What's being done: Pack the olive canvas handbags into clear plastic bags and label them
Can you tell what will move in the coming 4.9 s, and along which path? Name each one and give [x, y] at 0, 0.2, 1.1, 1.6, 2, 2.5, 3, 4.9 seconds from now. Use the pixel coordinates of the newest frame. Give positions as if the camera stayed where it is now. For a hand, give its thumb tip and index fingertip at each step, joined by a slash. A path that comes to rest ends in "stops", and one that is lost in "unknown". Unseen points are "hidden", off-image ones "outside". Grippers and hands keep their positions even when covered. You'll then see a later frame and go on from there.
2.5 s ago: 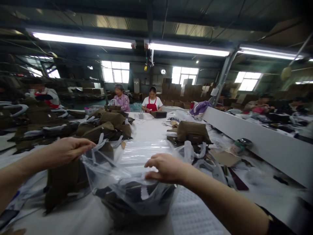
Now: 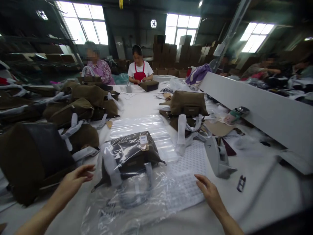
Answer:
olive canvas handbag: [128, 159] [128, 159] [128, 159] [128, 159] [128, 159] [128, 159] [135, 156] [137, 159]
clear plastic bag: [128, 180] [128, 180] [128, 180] [128, 180] [128, 180] [128, 180] [134, 174] [136, 161]
left hand: [92, 180]/[95, 171] [128, 157]/[128, 148] [195, 179]/[193, 172] [202, 176]/[198, 169] [196, 165]/[193, 164] [152, 170]/[151, 165] [106, 173]/[107, 162] [109, 153]/[109, 143]
right hand: [198, 181]/[195, 176] [201, 198]/[200, 185] [201, 197]/[199, 189] [202, 178]/[201, 176] [212, 175]/[211, 177] [230, 172]/[229, 174] [164, 138]/[168, 141] [111, 142]/[112, 144]

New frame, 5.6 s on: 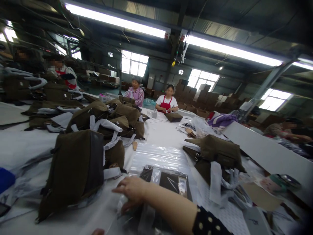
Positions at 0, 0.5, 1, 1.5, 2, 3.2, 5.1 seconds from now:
olive canvas handbag: [161, 193] [161, 198] [160, 206] [158, 217] [157, 171] [155, 204] [154, 199]
clear plastic bag: [156, 199] [157, 197] [158, 195] [158, 192] [157, 155] [150, 224] [143, 213]
left hand: [114, 230]/[116, 214] outside/[88, 191] [129, 211]/[129, 162] [132, 155]/[131, 152] [119, 127]/[125, 131] [140, 222]/[137, 226] outside/[161, 221]

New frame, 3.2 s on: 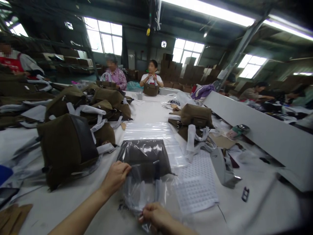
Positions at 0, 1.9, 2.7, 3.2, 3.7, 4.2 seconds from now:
clear plastic bag: [145, 175] [147, 168] [145, 172] [146, 172] [150, 174] [148, 181]
left hand: [130, 168]/[130, 172] [148, 178]/[149, 167] [145, 180]/[147, 169] [144, 181]/[147, 169] [137, 180]/[141, 170] [125, 221]/[129, 215]
right hand: [142, 210]/[140, 218] [231, 181]/[237, 187] [150, 146]/[150, 142] [145, 143]/[145, 144] [174, 191]/[168, 194] [173, 202]/[169, 202]

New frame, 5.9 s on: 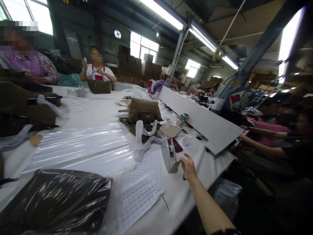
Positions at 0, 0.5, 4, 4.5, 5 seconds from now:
olive canvas handbag: outside outside outside outside [59, 210]
right hand: [179, 158]/[180, 157] [152, 172]/[155, 176] unknown

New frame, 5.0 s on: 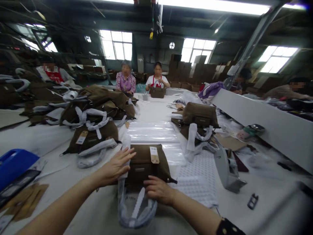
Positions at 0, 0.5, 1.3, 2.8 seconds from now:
olive canvas handbag: [144, 166] [146, 191] [146, 180] [147, 182]
clear plastic bag: [153, 140] [153, 140] [153, 140] [156, 134]
left hand: [128, 171]/[134, 157] [142, 186]/[145, 170] [149, 178]/[153, 163] [137, 149]/[134, 150]
right hand: [148, 194]/[149, 197] outside [149, 182]/[153, 163] [171, 147]/[170, 149]

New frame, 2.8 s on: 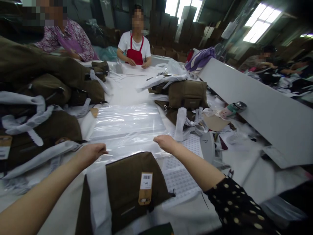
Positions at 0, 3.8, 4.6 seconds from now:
olive canvas handbag: [127, 193] [110, 149] [113, 164]
clear plastic bag: [130, 137] [66, 165] [50, 210]
right hand: [156, 142]/[154, 143] [196, 85]/[193, 86] [167, 161]/[156, 130]

